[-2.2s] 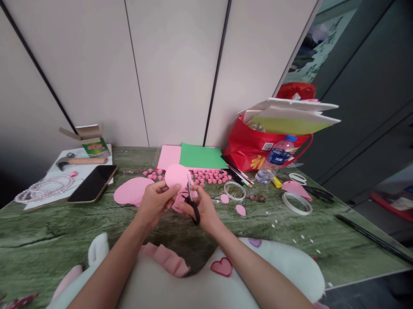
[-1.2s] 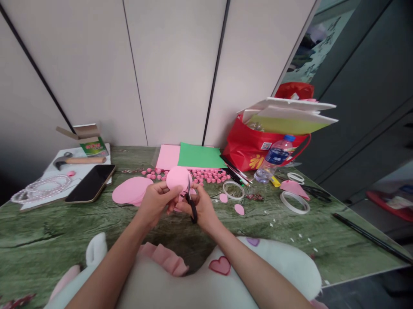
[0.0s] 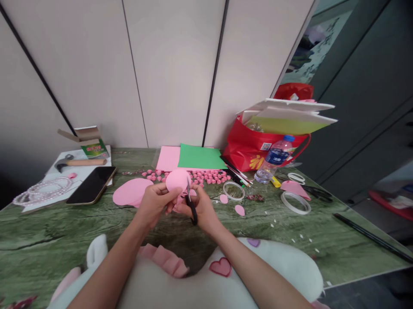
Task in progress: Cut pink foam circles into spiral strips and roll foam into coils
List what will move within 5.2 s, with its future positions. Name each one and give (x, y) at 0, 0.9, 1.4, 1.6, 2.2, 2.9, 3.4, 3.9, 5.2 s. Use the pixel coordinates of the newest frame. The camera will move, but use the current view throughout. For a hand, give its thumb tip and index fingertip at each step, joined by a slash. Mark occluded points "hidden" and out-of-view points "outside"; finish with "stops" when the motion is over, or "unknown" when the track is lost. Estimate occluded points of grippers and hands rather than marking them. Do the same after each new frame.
pink foam circle: (178, 181) (178, 179) (178, 176) (186, 177) (189, 175) (186, 173) stops
black-handled scissors: (190, 202) (191, 201) (190, 201) (196, 197) (199, 194) (197, 194) stops
left hand: (183, 190)/(175, 198) (179, 187)/(173, 195) (182, 184)/(176, 191) (192, 183)/(186, 189) (194, 181)/(190, 189) (189, 180)/(187, 188) (188, 179)/(186, 186) (186, 177)/(180, 184) (189, 181)/(183, 189)
right hand: (176, 211)/(188, 190) (176, 207)/(188, 191) (177, 209)/(187, 191) (182, 202)/(192, 186) (186, 198)/(194, 183) (185, 199)/(194, 184) (185, 199)/(193, 185) (180, 203)/(190, 188) (181, 204)/(192, 188)

